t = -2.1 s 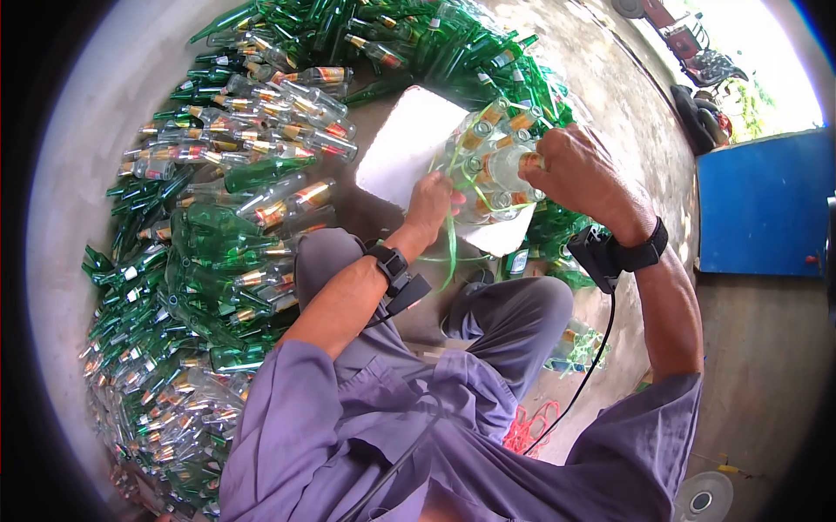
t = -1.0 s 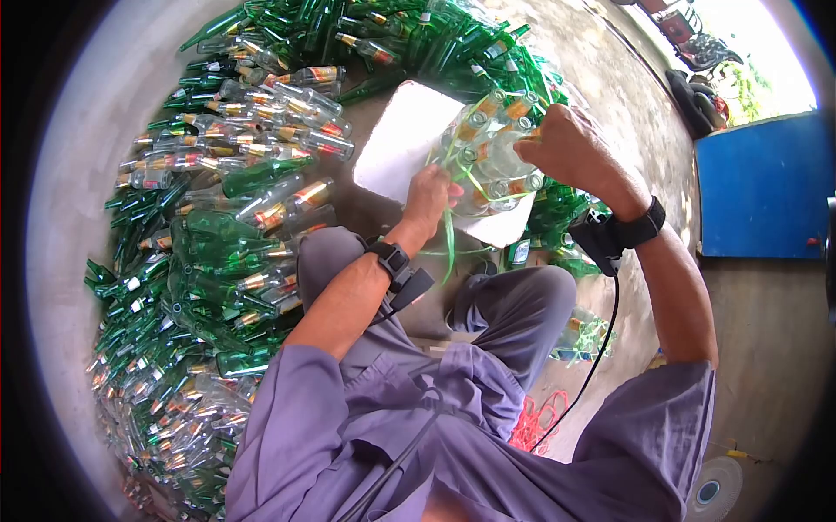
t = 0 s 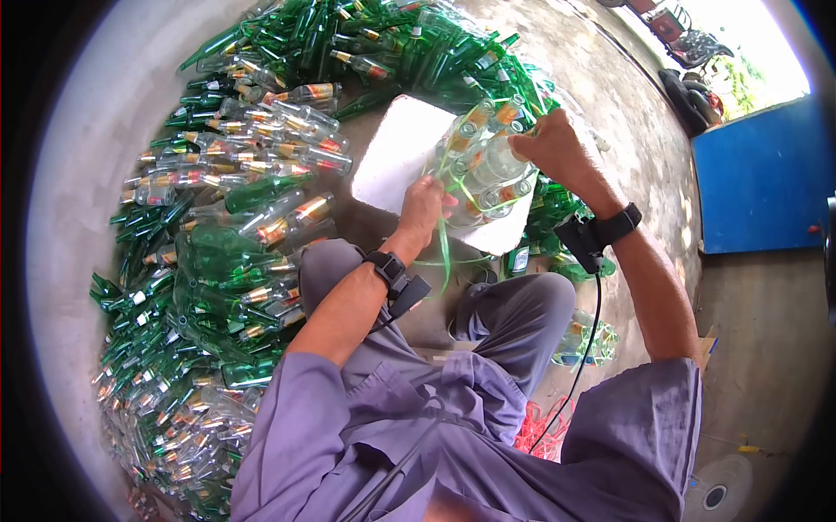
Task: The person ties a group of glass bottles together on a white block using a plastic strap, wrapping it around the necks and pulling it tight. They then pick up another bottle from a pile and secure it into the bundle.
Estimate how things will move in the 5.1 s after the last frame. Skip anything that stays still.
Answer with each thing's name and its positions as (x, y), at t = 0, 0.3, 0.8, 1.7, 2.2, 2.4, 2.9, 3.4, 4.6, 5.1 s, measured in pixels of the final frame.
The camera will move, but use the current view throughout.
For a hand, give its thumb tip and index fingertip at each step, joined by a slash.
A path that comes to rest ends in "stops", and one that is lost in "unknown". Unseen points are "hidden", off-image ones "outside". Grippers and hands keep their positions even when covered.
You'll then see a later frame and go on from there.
clear glass bottle with orange label: (504, 158) (501, 159) (497, 162) (492, 163) (473, 172) (478, 169) stops
left hand: (442, 183)/(446, 190) (442, 185)/(449, 189) (442, 183)/(447, 187) (442, 185)/(447, 190) (441, 184)/(447, 192) (443, 185)/(447, 192) (443, 186)/(446, 193) (451, 188)/(458, 200) (452, 192)/(460, 206) (457, 194)/(460, 210)
right hand: (517, 137)/(541, 142) (513, 144)/(536, 148) (508, 145)/(530, 152) (500, 154)/(520, 158) (478, 165)/(495, 165) (482, 166)/(497, 153) (484, 212)/(507, 151) (483, 208)/(504, 153) (451, 251)/(452, 250) (450, 228)/(451, 237)

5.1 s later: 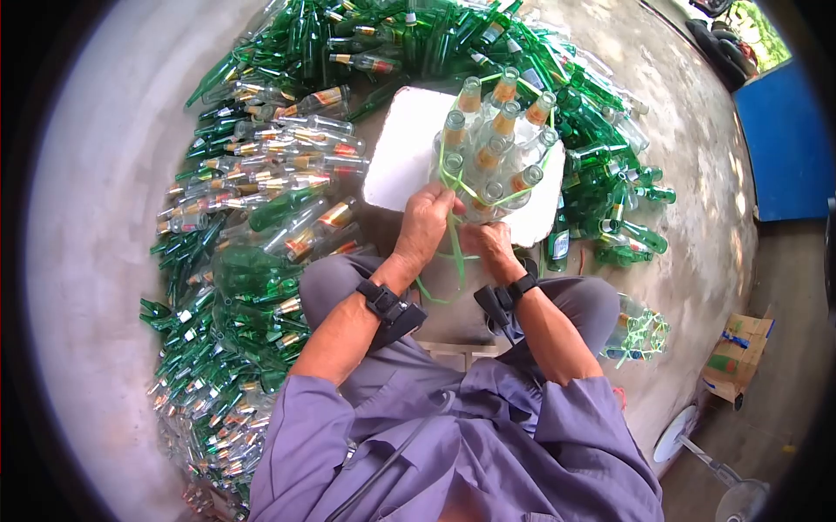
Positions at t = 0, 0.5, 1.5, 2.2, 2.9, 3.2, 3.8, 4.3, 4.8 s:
light green plastic strap: (453, 218) (456, 215) (489, 188) (510, 196) (504, 192) (502, 189) (496, 186) (493, 182) (495, 178)
left hand: (451, 193)/(459, 210) (452, 195)/(459, 209) (459, 191)/(466, 167) (490, 181)/(506, 173) (482, 182)/(513, 187) (480, 184)/(507, 185) (477, 171)/(485, 169) (487, 140)/(493, 141) (491, 123)/(492, 126)
right hand: (462, 225)/(466, 234) (468, 231)/(450, 239) (516, 194)/(518, 199) (507, 196)/(498, 206) (495, 198)/(491, 214) (491, 191)/(487, 212) (497, 192)/(496, 215) (502, 195)/(493, 202) (503, 192)/(495, 199)

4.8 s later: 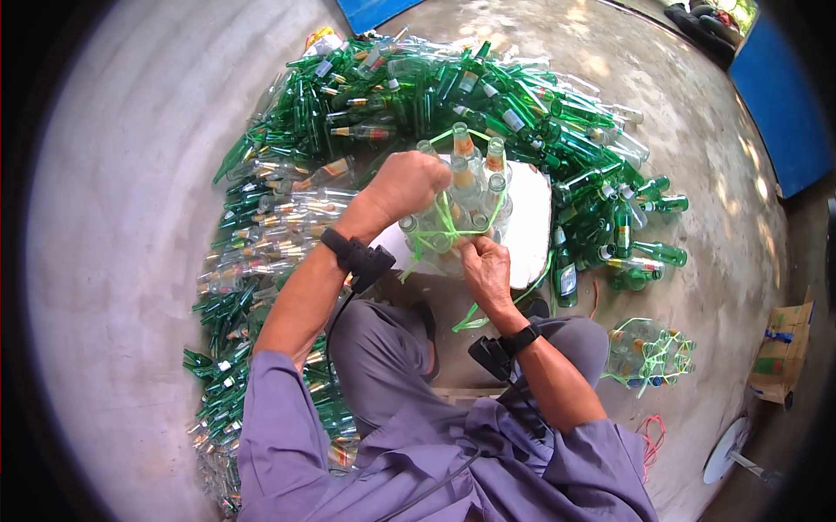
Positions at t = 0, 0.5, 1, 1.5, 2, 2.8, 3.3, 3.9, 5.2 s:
light green plastic strap: (451, 231) (455, 232) (466, 244) (461, 254) (464, 255) (476, 214) (487, 209) (486, 214) (464, 215)
left hand: (435, 182)/(436, 185) (440, 184)/(448, 185) (449, 266)/(461, 218) (447, 262)/(461, 221) (449, 263)/(460, 222) (446, 255)/(456, 212) (446, 258)/(459, 215) (468, 207)/(482, 198) (439, 213)/(443, 202)
right hand: (464, 242)/(461, 249) (470, 243)/(468, 255) (473, 254)/(475, 269) (471, 267)/(472, 279) (474, 272)/(476, 282) (491, 205)/(504, 208) (501, 211)/(500, 213) (489, 211)/(488, 224) (488, 215)/(490, 217)

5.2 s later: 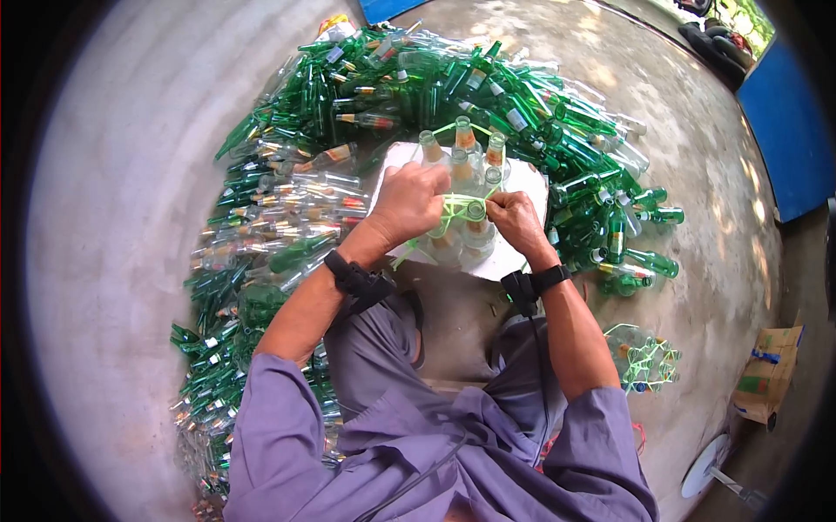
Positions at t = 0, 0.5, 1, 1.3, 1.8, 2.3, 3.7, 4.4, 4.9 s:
light green plastic strap: (461, 204) (459, 197) (461, 198) (466, 201) (487, 210) (493, 208) (474, 166) (497, 168) (497, 177)
left hand: (437, 200)/(442, 189) (433, 182)/(438, 176) (433, 186)/(440, 183) (443, 196)/(451, 178) (481, 222)/(480, 203) (482, 222)/(480, 204) (476, 219)/(474, 209) (477, 222)/(480, 199) (480, 215)/(478, 200)
right hand: (485, 206)/(486, 208) (483, 204)/(481, 209) (486, 203)/(483, 209) (493, 211)/(494, 216) (497, 210)/(499, 213) (506, 209)/(511, 214) (483, 161)/(484, 161) (501, 167)/(510, 171) (504, 176)/(501, 181)

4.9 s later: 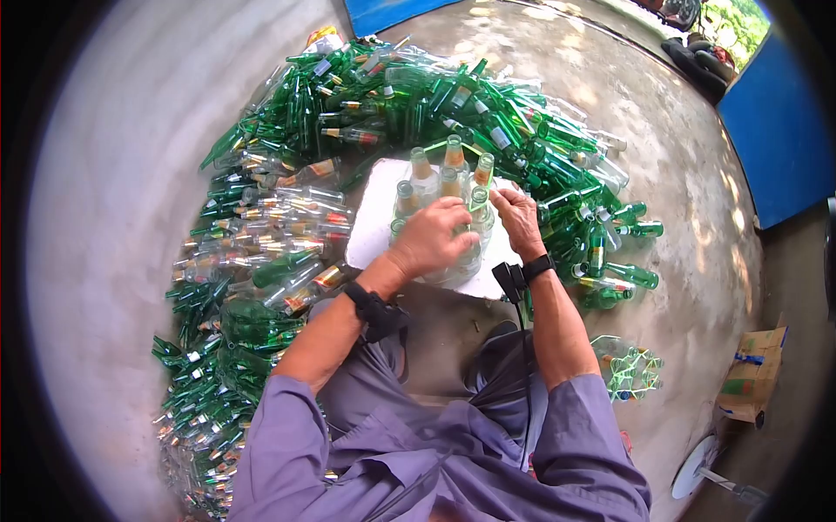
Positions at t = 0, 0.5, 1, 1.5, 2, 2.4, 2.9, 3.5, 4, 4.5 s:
light green plastic strap: (483, 196) (480, 192) (480, 188) (479, 186) (467, 187) (464, 182) (467, 185) (487, 197) stops
left hand: (468, 234)/(466, 219) (473, 185)/(477, 189) (480, 190)/(469, 190) (471, 190)/(472, 181) (442, 185)/(443, 179) (436, 166)/(439, 162) (435, 169)/(440, 167) (486, 207)/(489, 188) (484, 206)/(486, 188) (473, 231)/(476, 202)
right hand: (490, 195)/(487, 199) (483, 192)/(481, 196) (480, 189)/(483, 198) (481, 189)/(485, 195) (484, 187)/(486, 195) (485, 188)/(487, 195) (494, 194)/(496, 204) (495, 196)/(495, 212) (499, 204)/(500, 215) (495, 206)/(498, 207)

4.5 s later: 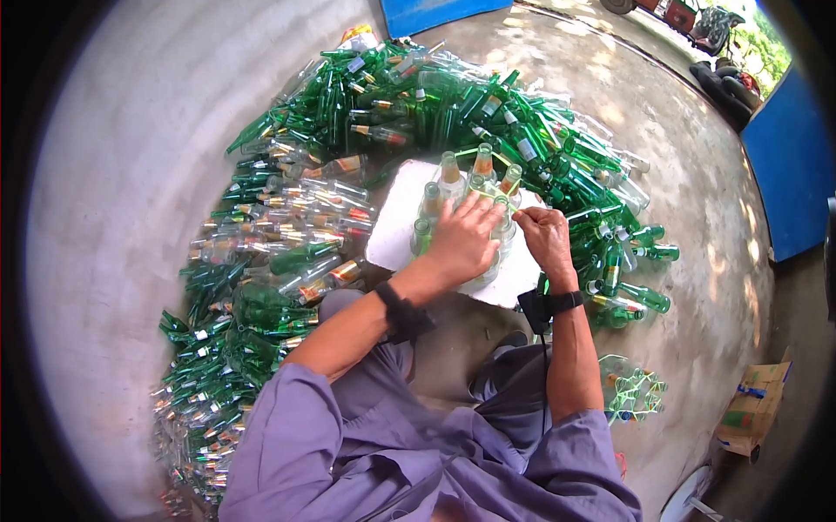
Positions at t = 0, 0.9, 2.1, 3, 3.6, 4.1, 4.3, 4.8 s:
bundle of clear glass bottles: (466, 217) (461, 219) (459, 202) (463, 196) (465, 203) stops
light green plastic strap: (508, 211) (485, 218) (475, 212) (460, 214) (471, 223) (484, 219) (486, 222) (498, 226)
left hand: (495, 238)/(500, 210) (453, 264)/(433, 271) (411, 202)/(411, 208) (419, 182)/(418, 193) (467, 212)/(484, 194) (462, 214)/(485, 205) (460, 213)/(484, 202) (479, 212)/(497, 204)
right hand: (518, 215)/(520, 217) (512, 217)/(508, 223) (473, 231)/(480, 245) (459, 239)/(469, 250) (479, 226)/(480, 231) (502, 220)/(502, 225) (505, 226)/(505, 230) (506, 229)/(503, 231)

